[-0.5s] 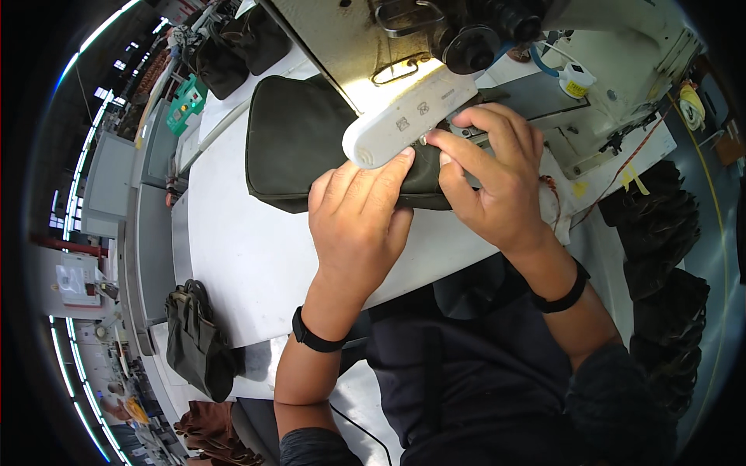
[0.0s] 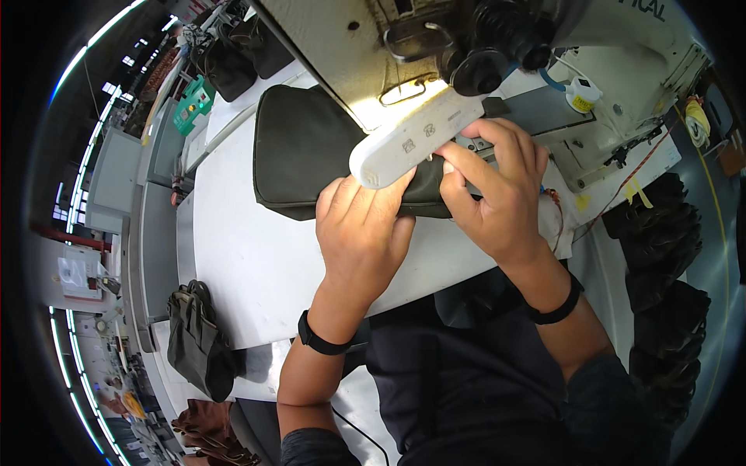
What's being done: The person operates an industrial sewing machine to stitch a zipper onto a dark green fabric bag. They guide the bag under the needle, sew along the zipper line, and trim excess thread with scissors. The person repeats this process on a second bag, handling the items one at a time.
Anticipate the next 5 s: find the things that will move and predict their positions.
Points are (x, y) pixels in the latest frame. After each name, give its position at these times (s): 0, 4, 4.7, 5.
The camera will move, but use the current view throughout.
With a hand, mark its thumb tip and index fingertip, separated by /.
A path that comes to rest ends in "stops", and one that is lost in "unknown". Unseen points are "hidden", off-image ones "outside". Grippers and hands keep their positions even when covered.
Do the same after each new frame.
dark green fabric bag: (326, 151) (335, 173) (391, 171) (399, 164)
left hand: (396, 208)/(409, 169) (389, 211)/(420, 167) (448, 213)/(374, 158) (395, 187)/(382, 122)

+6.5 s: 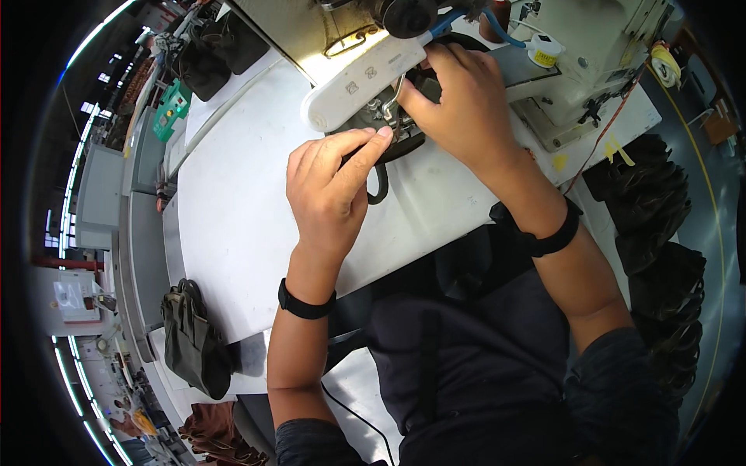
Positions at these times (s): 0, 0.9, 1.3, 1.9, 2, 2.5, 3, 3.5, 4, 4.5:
dark green fabric bag: (367, 116) (358, 116) (364, 112) (371, 117) (366, 118) (360, 126) (357, 146) (364, 139) (306, 66) (243, 230)
left hand: (359, 158)/(385, 138) (358, 154)/(386, 134) (357, 151)/(383, 133) (358, 149)/(375, 135) (356, 146)/(373, 133) (360, 147)/(370, 131) (349, 167)/(354, 92) (346, 114)/(363, 81) (304, 104)/(318, 77) (305, 230)/(300, 181)
right hand: (399, 82)/(416, 63) (403, 82)/(422, 63) (401, 80)/(416, 60) (399, 80)/(416, 60) (400, 79)/(418, 59) (501, 73)/(499, 44) unknown

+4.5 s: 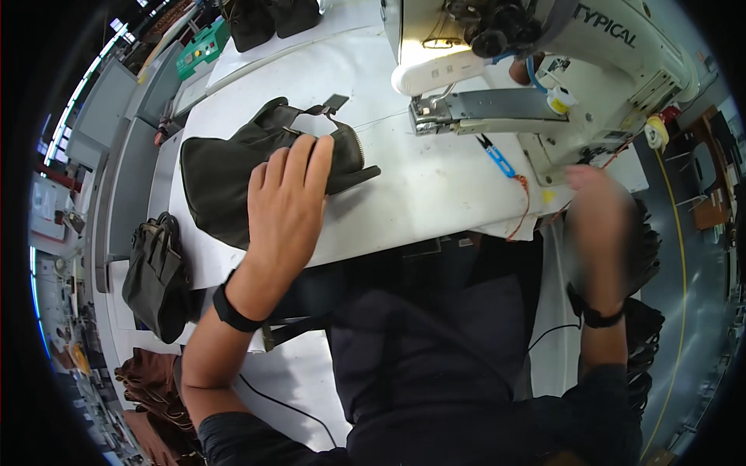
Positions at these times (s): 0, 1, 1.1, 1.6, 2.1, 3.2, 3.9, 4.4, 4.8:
dark green fabric bag: (259, 169) (269, 181) (266, 181) (269, 183) (237, 154) (260, 171) (268, 157) stops
blue thread snips: (497, 156) (381, 161) (386, 165) (391, 165) (467, 152) (473, 158) (477, 153) (472, 156) (470, 157)
left hand: (315, 187)/(328, 140) (330, 204)/(344, 176) (328, 205)/(342, 176) (324, 214)/(338, 174) (233, 161)/(209, 128) (225, 273)/(201, 212) (233, 266)/(208, 180) (220, 226)/(191, 201) (211, 195)/(210, 191)
right hand: (585, 176)/(581, 163) (367, 166)/(380, 167) (371, 167)/(383, 166) (379, 169)/(382, 174) (459, 153)/(466, 151) (458, 162)/(462, 158) (465, 156)/(469, 157) (466, 160)/(476, 156) (464, 162)/(476, 158)

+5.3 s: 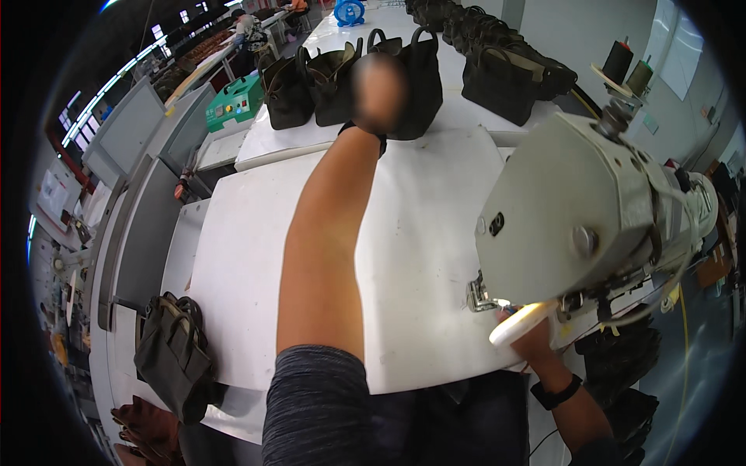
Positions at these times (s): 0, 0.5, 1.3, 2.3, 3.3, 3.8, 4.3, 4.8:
dark green fabric bag: (410, 91) (394, 101) stops
dark green fabric bag: (175, 355) (175, 355) (190, 365) (428, 377) (401, 404) (341, 410) (383, 410) (399, 416)
blue thread snips: (508, 310) (518, 312) (509, 300) (533, 306) stops
left hand: (396, 69)/(389, 77) (368, 118)/(360, 111) (189, 305)/(186, 313) (311, 368)/(298, 361) (340, 363)/(373, 364) (342, 356)/(374, 335) (330, 354)/(357, 322) (308, 351)/(336, 327)
right hand: (502, 321)/(508, 313) (504, 316)/(510, 310) (500, 300)/(507, 294) (503, 317)/(510, 301) (397, 390)/(395, 394) (458, 399)/(430, 392) (471, 385)/(464, 388) (506, 378)/(494, 382)

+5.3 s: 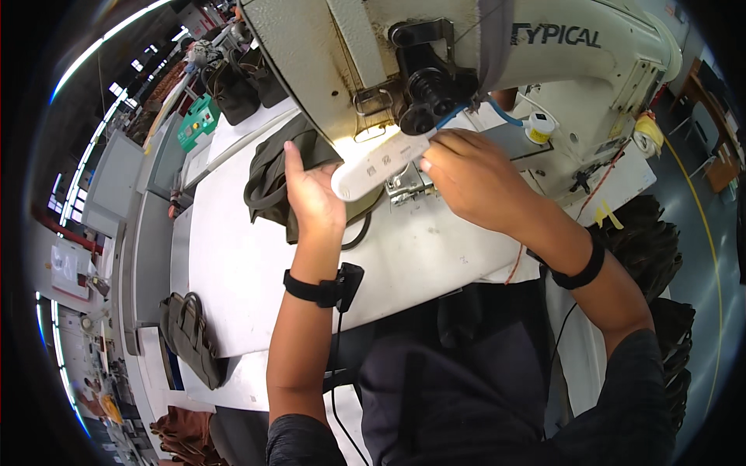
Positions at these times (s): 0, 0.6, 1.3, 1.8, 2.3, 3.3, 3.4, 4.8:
dark green fabric bag: (291, 177) (315, 172) (318, 193) (316, 186) (321, 176) (317, 182) (318, 184) (335, 186)
left hand: (287, 145)/(320, 133) (306, 150)/(343, 136) (316, 192)/(350, 159) (341, 172)/(365, 144) (351, 164)/(378, 138) (373, 185)/(390, 187) (373, 187)/(390, 189) (387, 216)/(374, 219)
right hand: (430, 169)/(422, 158) (404, 152)/(405, 136) (412, 172)/(420, 166) (418, 152)/(420, 141) (389, 142)/(400, 121) (395, 145)/(407, 136) (397, 147)/(409, 136) (399, 153)/(418, 125)

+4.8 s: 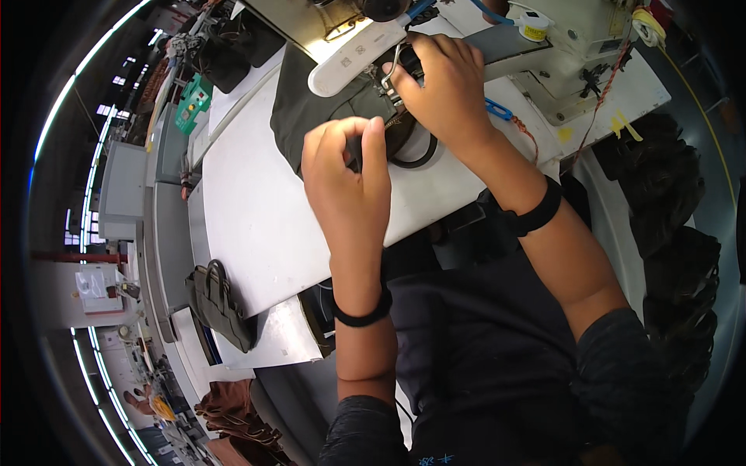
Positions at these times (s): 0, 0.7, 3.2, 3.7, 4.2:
dark green fabric bag: (326, 111) (318, 111) (309, 116) (307, 117) (308, 123)
left hand: (384, 128)/(372, 135) (365, 115)/(358, 124) (360, 132)/(378, 108) (360, 137)/(376, 112) (372, 135)/(378, 108)

